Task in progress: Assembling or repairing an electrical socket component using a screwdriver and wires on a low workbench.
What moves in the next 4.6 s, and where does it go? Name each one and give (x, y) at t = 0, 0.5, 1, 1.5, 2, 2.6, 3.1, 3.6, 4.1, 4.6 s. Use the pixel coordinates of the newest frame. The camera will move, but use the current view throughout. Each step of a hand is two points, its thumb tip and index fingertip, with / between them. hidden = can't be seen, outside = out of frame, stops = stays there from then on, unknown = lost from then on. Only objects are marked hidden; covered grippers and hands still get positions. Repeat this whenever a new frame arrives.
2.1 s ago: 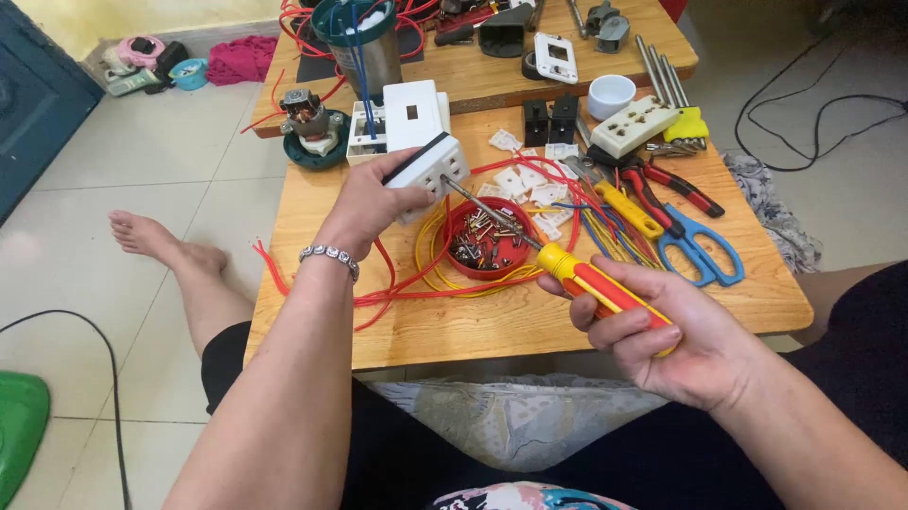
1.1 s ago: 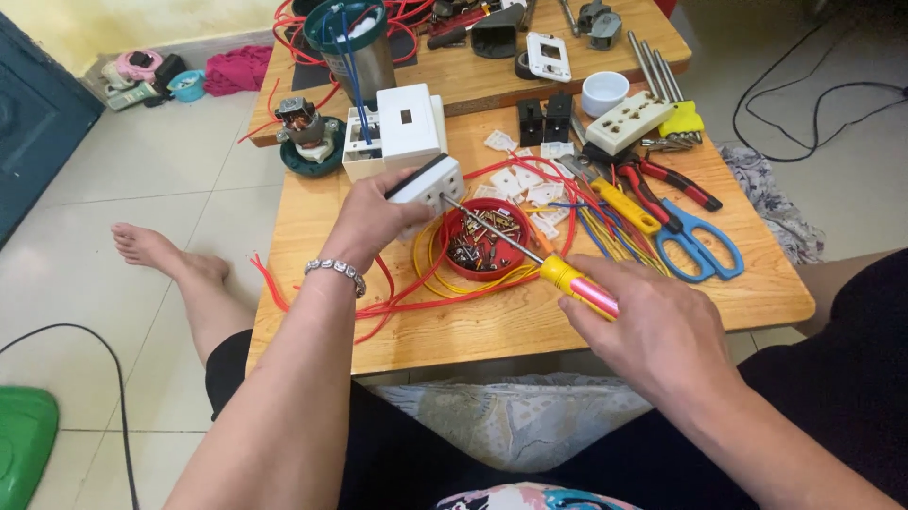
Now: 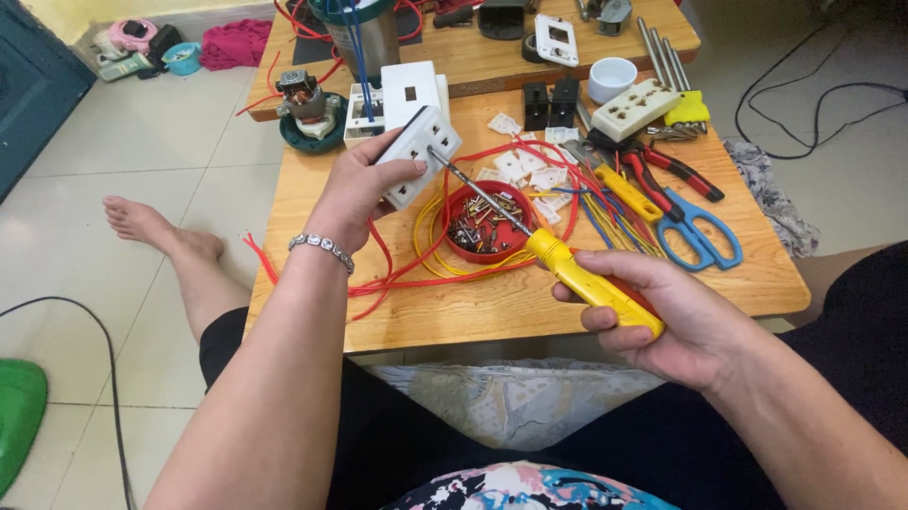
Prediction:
large yellow and red screwdriver: (548, 248) (544, 244) (543, 250) (549, 244) (560, 232) (553, 260) stops
left hand: (430, 167)/(405, 131) (417, 171)/(409, 121) (416, 174)/(411, 121) (418, 170)/(412, 119) (424, 169)/(414, 115) (430, 177)/(428, 138) (421, 170)/(424, 139) (424, 181)/(420, 136) stops
right hand: (582, 256)/(575, 270) (591, 249)/(529, 266) (581, 259)/(542, 271) (595, 250)/(538, 265) (606, 240)/(534, 239) (562, 276)/(548, 271) (564, 270)/(548, 267) (581, 257)/(560, 285) (591, 251)/(564, 272) (567, 276)/(555, 263)

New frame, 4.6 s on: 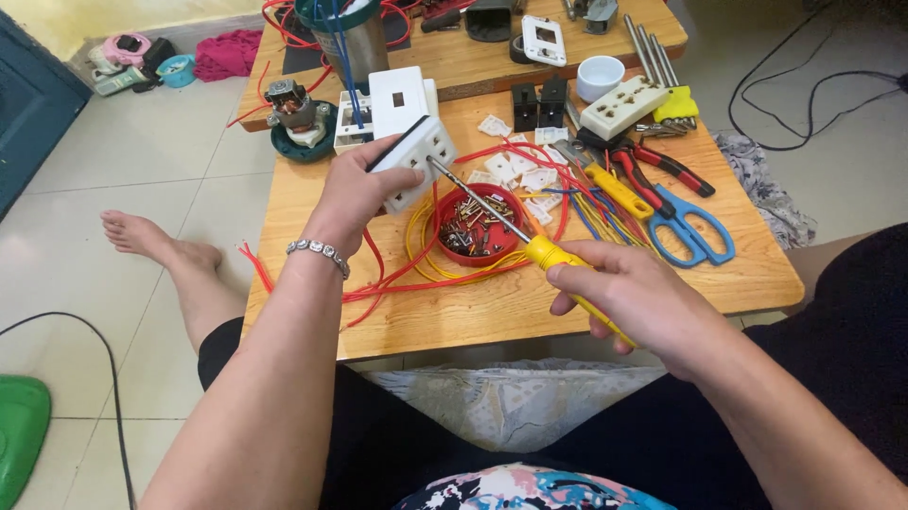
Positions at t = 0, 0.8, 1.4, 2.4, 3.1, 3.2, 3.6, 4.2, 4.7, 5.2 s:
white triple-outlet socket with black base: (413, 160) (419, 159) (421, 159) (434, 166) (472, 176) (474, 177) (474, 179) (493, 203) (429, 171) (428, 174)
large yellow and red screwdriver: (543, 252) (549, 247) (552, 240) (576, 246) (594, 297) (592, 300) (578, 313) (583, 371) (565, 172) (575, 202)
left hand: (415, 180)/(407, 138) (419, 184)/(414, 135) (421, 185)/(418, 137) (447, 187)/(424, 145) (483, 206)/(467, 161) (484, 205)/(467, 161) (480, 208)/(468, 163) (496, 233)/(487, 186) (432, 176)/(419, 151) (434, 180)/(415, 155)
right hand: (558, 274)/(546, 261) (586, 238)/(526, 266) (569, 247)/(558, 294) (583, 273)/(587, 247) (564, 246)/(553, 268) (565, 250)/(557, 267) (553, 263)/(555, 278) (536, 266)/(533, 276) (553, 171)/(540, 150) (538, 249)/(553, 237)

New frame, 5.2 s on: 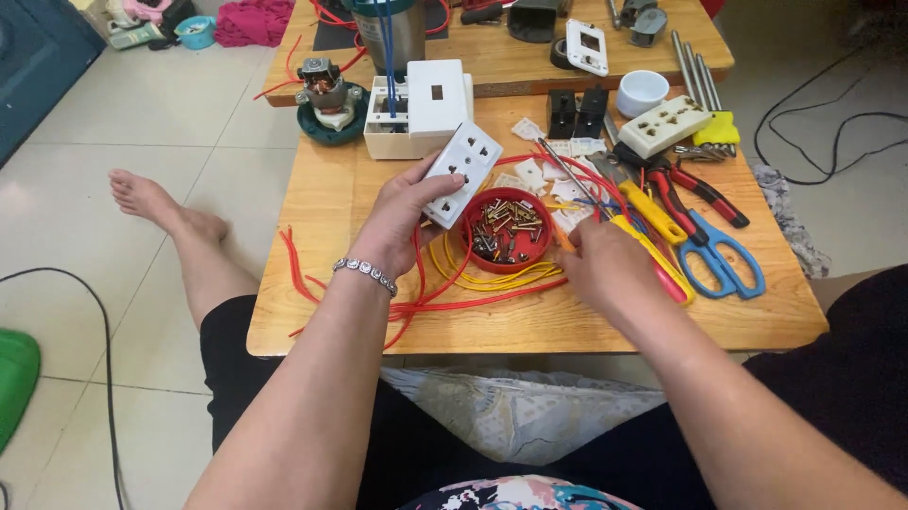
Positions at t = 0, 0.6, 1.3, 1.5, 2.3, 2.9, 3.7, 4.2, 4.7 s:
white triple-outlet socket with black base: (460, 173) (478, 176) (483, 179) (489, 177) (487, 183) (483, 187) (485, 181) (487, 183) (520, 212)
small orange tester screwdriver: (570, 248) (554, 221) (550, 224) (554, 234) (547, 225) (542, 224) (544, 213) (565, 231) (587, 250)
left hand: (467, 180)/(447, 151) (491, 190)/(465, 151) (494, 201)/(472, 154) (501, 204)/(483, 152) (497, 211)/(481, 161) (494, 211)/(476, 164) (499, 205)/(478, 158) (500, 192)/(479, 156) (497, 183)/(464, 183)
right hand: (561, 260)/(576, 250) (548, 216)/(533, 202) (541, 214)/(531, 207) (552, 217)/(530, 215) (536, 228)/(518, 202) (533, 228)/(524, 204) (536, 212)/(514, 204) (555, 194)/(554, 171) (551, 192)/(556, 214)

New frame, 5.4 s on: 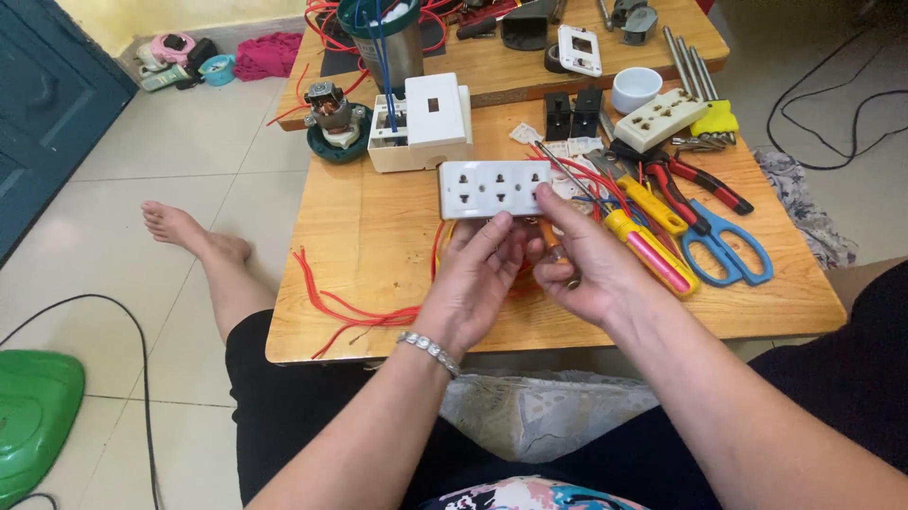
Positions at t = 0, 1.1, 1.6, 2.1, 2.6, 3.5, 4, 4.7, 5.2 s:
white triple-outlet socket with black base: (494, 188) (443, 192) (444, 192) (456, 192) (458, 196) (461, 195) (461, 190) (455, 186) (429, 177)
small orange tester screwdriver: (549, 235) (513, 228) (521, 233) (528, 234) (519, 231) (524, 231) (530, 239) (519, 230) (585, 230)
left hand: (508, 212)/(490, 211) (480, 210)/(457, 195) (483, 210)/(455, 193) (486, 217)/(469, 197) (489, 221)/(460, 199) (486, 225)/(455, 201) (488, 222)/(457, 199) (472, 221)/(448, 194) (459, 190)/(438, 190)
right hand: (532, 176)/(536, 208) (509, 222)/(497, 213) (510, 218)/(500, 211) (511, 214)/(511, 227) (502, 233)/(495, 225) (516, 227)/(506, 223) (516, 224)/(507, 217) (506, 237)/(503, 217) (576, 230)/(575, 211)

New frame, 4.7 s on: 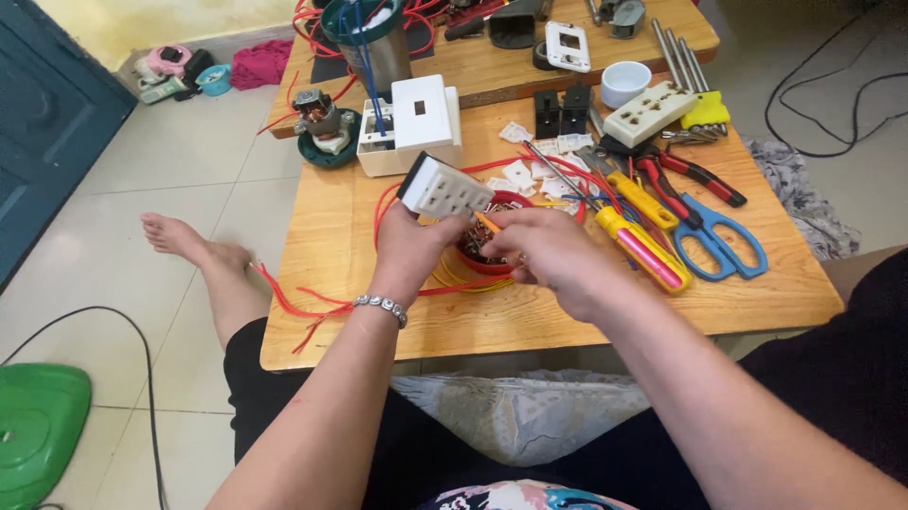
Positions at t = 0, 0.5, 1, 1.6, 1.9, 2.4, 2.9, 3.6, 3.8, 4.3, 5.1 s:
white triple-outlet socket with black base: (445, 190) (420, 182) (419, 188) (423, 188) (425, 189) (424, 188) (429, 189) (426, 190) (435, 188) stops
large yellow and red screwdriver: (609, 220) (609, 220) (604, 221) (522, 291) (521, 289) (510, 287) (509, 279) (519, 283) (527, 298) (544, 295) (566, 285)
small orange tester screwdriver: (501, 234) (573, 230) (564, 252) stops
left hand: (464, 224)/(440, 198) (449, 194)/(430, 194) (455, 199)/(434, 195) (457, 202)/(438, 196) (458, 202)/(439, 196) (450, 207)/(446, 189) (450, 205)/(445, 189) (449, 208)/(444, 194) (457, 210)/(444, 190) (468, 215)/(440, 189) (471, 214)/(441, 188)
right hand: (496, 239)/(494, 219) (570, 228)/(568, 209) (620, 246)/(628, 218) (554, 293)/(556, 276) (554, 293)/(556, 279) (579, 283)/(536, 314) (569, 281)/(542, 309) (552, 322)/(553, 272) (567, 325)/(548, 333) (548, 340)/(570, 307) (582, 321)/(595, 278)

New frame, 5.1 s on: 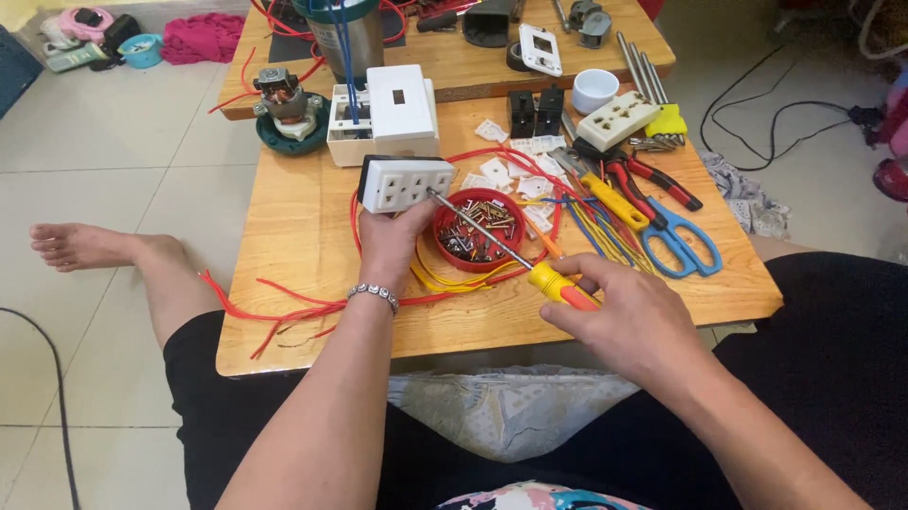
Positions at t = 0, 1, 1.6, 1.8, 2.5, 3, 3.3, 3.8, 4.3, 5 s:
large yellow and red screwdriver: (546, 278) (538, 284) (531, 287) (538, 278) (538, 265) (581, 189) (559, 194) (572, 210) stops
small orange tester screwdriver: (552, 248) (552, 248) (552, 248) (552, 248) (552, 248) (552, 248) (552, 248) (540, 222) (457, 227) (468, 232)
right hand: (555, 314)/(565, 273) (523, 278)/(540, 281) (517, 288)/(515, 275) (509, 295)/(512, 266) (522, 268)/(522, 256) (571, 190)/(578, 185) (552, 186)/(561, 170) (550, 235)/(552, 222) (477, 236)/(468, 231) (480, 222)/(474, 228)

